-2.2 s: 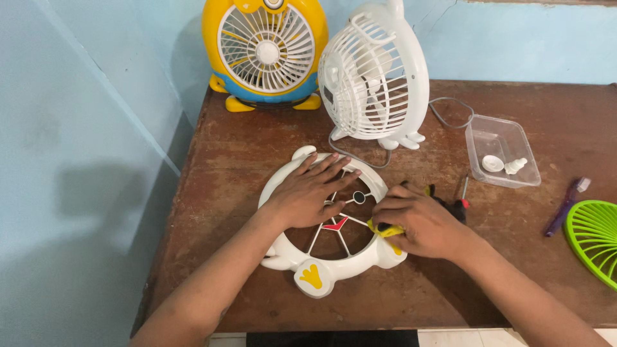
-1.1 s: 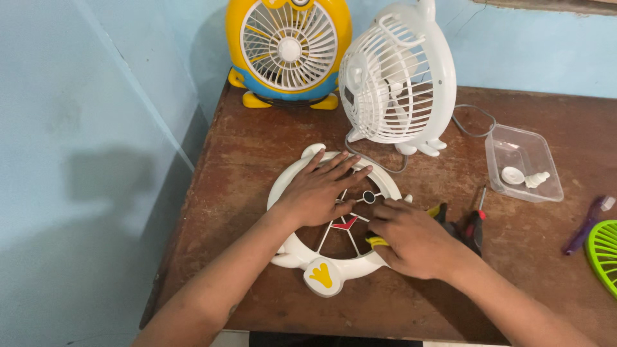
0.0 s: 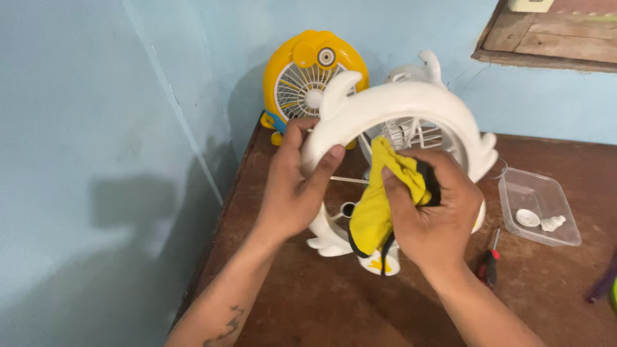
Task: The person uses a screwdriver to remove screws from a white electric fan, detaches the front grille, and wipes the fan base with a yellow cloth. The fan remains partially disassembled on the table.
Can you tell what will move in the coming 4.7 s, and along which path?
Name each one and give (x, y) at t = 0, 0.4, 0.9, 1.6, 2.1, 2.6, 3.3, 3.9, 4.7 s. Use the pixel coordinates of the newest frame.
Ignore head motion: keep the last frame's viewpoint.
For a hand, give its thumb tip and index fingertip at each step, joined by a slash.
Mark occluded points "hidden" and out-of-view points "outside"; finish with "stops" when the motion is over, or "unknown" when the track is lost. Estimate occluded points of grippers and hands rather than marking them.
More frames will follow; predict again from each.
white duck-shaped fan front frame: (395, 173) (450, 201) (436, 216) (432, 197) (443, 200) (446, 200) (455, 199) (454, 201) (464, 209)
yellow cloth with black trim: (386, 198) (376, 228) (368, 250) (381, 250) (389, 255) (388, 256) (394, 253) (395, 259) (390, 261)
left hand: (338, 153)/(327, 131) (356, 181)/(360, 160) (353, 189)/(356, 181) (359, 187)/(361, 182) (366, 191)/(367, 187) (377, 200)/(369, 190) (385, 209)/(375, 199) (380, 205)/(373, 198) (384, 214)/(377, 204)
right hand: (395, 173)/(407, 158) (377, 214)/(379, 192) (361, 246)/(363, 224) (386, 251)/(376, 225) (397, 264)/(384, 235) (391, 261)/(388, 230) (400, 253)/(396, 227) (402, 265)/(394, 233) (400, 250)/(399, 229)

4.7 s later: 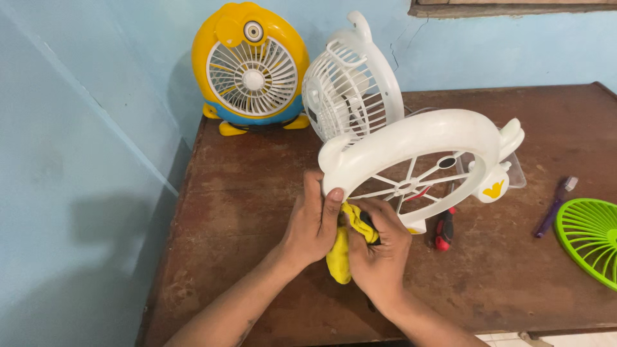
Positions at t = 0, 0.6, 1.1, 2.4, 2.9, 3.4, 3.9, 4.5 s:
white duck-shaped fan front frame: (413, 172) (426, 187) (409, 165) (377, 149) (351, 162) (342, 158) (357, 166) (349, 165)
yellow cloth with black trim: (348, 236) (358, 252) (403, 240) (403, 221) (355, 185) (348, 193) (341, 180) (329, 175)
red and black screwdriver: (444, 227) (444, 227) (444, 227) (463, 225) (424, 229) stops
left hand: (336, 191)/(329, 180) (358, 202)/(330, 161) (345, 193)/(319, 152) (330, 185)/(297, 132) (315, 163)/(281, 120) (302, 162)/(275, 119) (302, 175)/(291, 139) (295, 159)/(282, 126)
right hand: (357, 223)/(353, 203) (363, 241)/(359, 215) (407, 236)/(402, 209) (412, 224)/(394, 197) (360, 196)/(351, 170) (354, 202)/(345, 178) (349, 183)/(339, 159) (343, 181)/(326, 156)

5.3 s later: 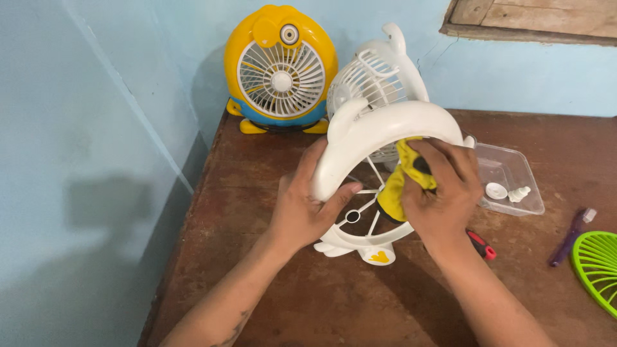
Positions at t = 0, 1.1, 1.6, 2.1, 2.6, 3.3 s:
white duck-shaped fan front frame: (388, 175) (410, 179) (399, 184) (390, 179) stops
yellow cloth with black trim: (405, 178) (375, 203) (387, 206) (368, 215) (361, 226) (414, 211)
left hand: (354, 185)/(328, 137) (346, 180)/(335, 139) (341, 176)/(332, 136) (346, 176)/(326, 135) (350, 181)/(323, 132) (332, 183)/(316, 135)
right hand: (416, 171)/(415, 145) (359, 226)/(355, 205) (378, 214)/(387, 205) (371, 226)/(369, 204) (362, 239)/(360, 220) (413, 209)/(423, 185)

